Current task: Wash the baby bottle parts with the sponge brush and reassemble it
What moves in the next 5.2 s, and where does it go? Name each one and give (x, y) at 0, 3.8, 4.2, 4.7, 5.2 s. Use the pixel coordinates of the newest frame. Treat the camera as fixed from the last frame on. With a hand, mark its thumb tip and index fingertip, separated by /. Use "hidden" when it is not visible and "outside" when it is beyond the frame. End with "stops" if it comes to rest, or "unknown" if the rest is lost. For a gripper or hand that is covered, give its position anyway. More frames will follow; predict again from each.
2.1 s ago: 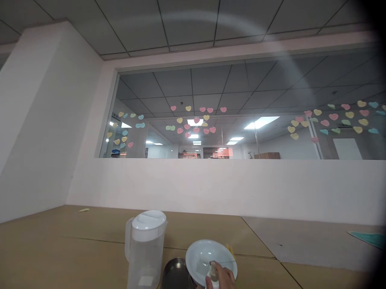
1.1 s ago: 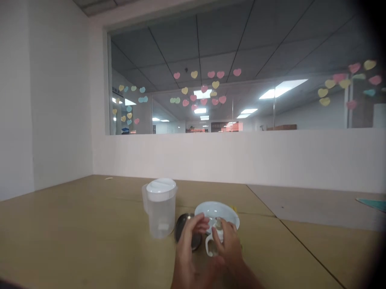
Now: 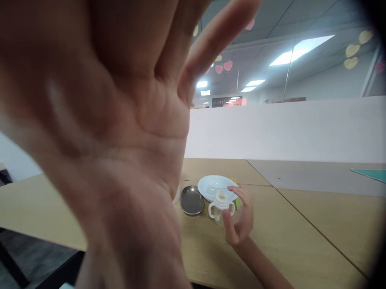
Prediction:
right hand: (227, 213)/(234, 194) (231, 188)/(229, 188) (226, 194)/(224, 193) (222, 198)/(220, 197) (219, 198)/(218, 195)

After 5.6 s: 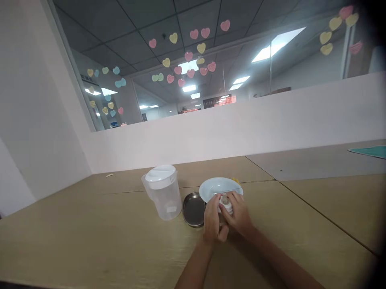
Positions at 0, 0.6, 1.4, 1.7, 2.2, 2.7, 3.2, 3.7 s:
white bottle collar with nipple: (225, 201) (229, 199) (228, 196) (225, 196) (227, 195) (233, 189) (230, 198) (228, 196)
right hand: (221, 203)/(222, 198) (227, 196)/(227, 193) (225, 195)/(229, 191) (222, 196)/(222, 193) (221, 197)/(223, 191) (229, 190)/(230, 185) (223, 199)/(222, 197) (225, 194)/(225, 190)

